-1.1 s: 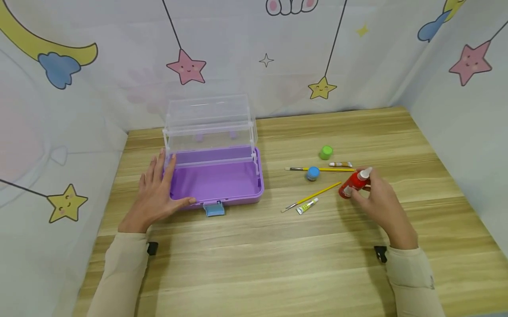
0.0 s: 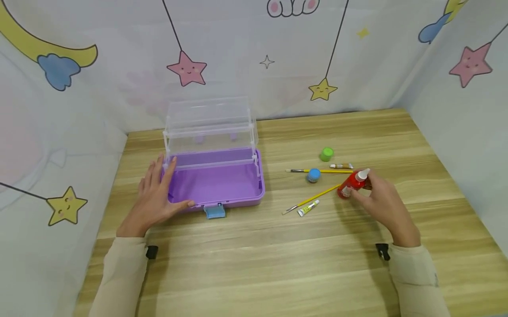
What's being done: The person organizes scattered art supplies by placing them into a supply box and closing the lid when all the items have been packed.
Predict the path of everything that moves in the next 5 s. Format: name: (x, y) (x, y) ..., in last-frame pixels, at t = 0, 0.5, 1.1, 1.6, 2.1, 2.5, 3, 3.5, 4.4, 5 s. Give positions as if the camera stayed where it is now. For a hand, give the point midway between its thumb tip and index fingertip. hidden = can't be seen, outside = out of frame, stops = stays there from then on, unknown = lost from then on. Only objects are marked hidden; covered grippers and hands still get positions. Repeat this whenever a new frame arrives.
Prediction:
red glue bottle with white nozzle: (353, 183) (353, 184) (353, 185) (352, 185) (352, 180) (352, 175) (350, 170) (347, 163) (335, 154) (327, 154)
right hand: (346, 183) (347, 184) (347, 185) (343, 186) (344, 178) (345, 173) (341, 167) (337, 162) (328, 153) (320, 153)

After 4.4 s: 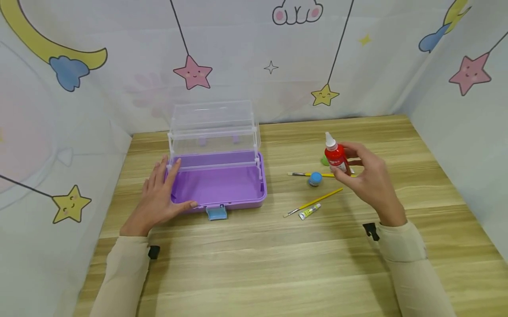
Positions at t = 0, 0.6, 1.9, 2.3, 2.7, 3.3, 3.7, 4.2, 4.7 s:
red glue bottle with white nozzle: (337, 158) (329, 157) (307, 155) (295, 155) (284, 158) (269, 161) (261, 162) (247, 168) (236, 174)
right hand: (330, 157) (322, 156) (298, 155) (287, 155) (276, 156) (262, 160) (256, 162) (243, 168) (232, 173)

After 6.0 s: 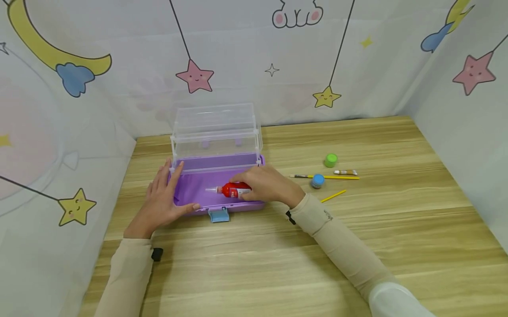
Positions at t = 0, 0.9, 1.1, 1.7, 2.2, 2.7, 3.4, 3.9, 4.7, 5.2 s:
right hand: (232, 189) (234, 196) (233, 199) (233, 197) (235, 192) (242, 189) (269, 182) (283, 176) (309, 167) (312, 172)

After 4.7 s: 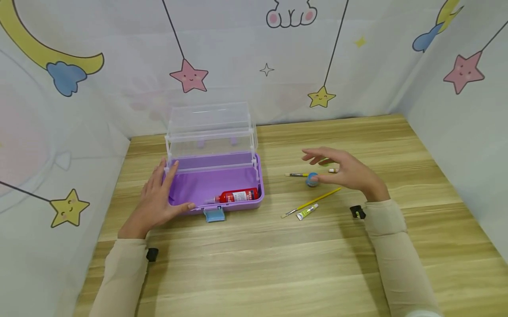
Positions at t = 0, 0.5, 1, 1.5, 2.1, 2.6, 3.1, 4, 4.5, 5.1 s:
yellow paintbrush: (313, 201) (313, 201) (313, 201) (313, 201) (313, 201) (313, 201) (303, 205) (307, 202) (295, 202) (302, 197)
right hand: (304, 166) (307, 171) (306, 179) (299, 190) (294, 198) (293, 202) (291, 206) (297, 207) (291, 203) (290, 198)

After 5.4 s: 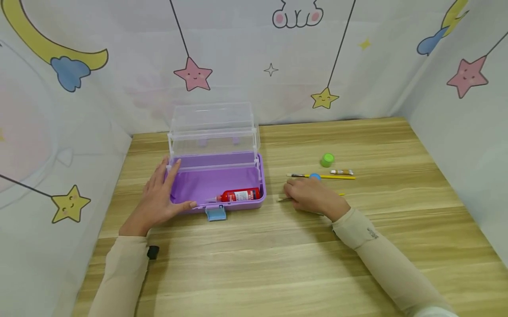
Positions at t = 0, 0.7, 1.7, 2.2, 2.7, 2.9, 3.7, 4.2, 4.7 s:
yellow paintbrush: (310, 197) (313, 188) (310, 170) (304, 164) (297, 162) (294, 161) (275, 160) (262, 159) (251, 160)
right hand: (290, 196) (286, 185) (284, 169) (278, 164) (270, 161) (266, 159) (247, 162) (235, 161) (224, 162)

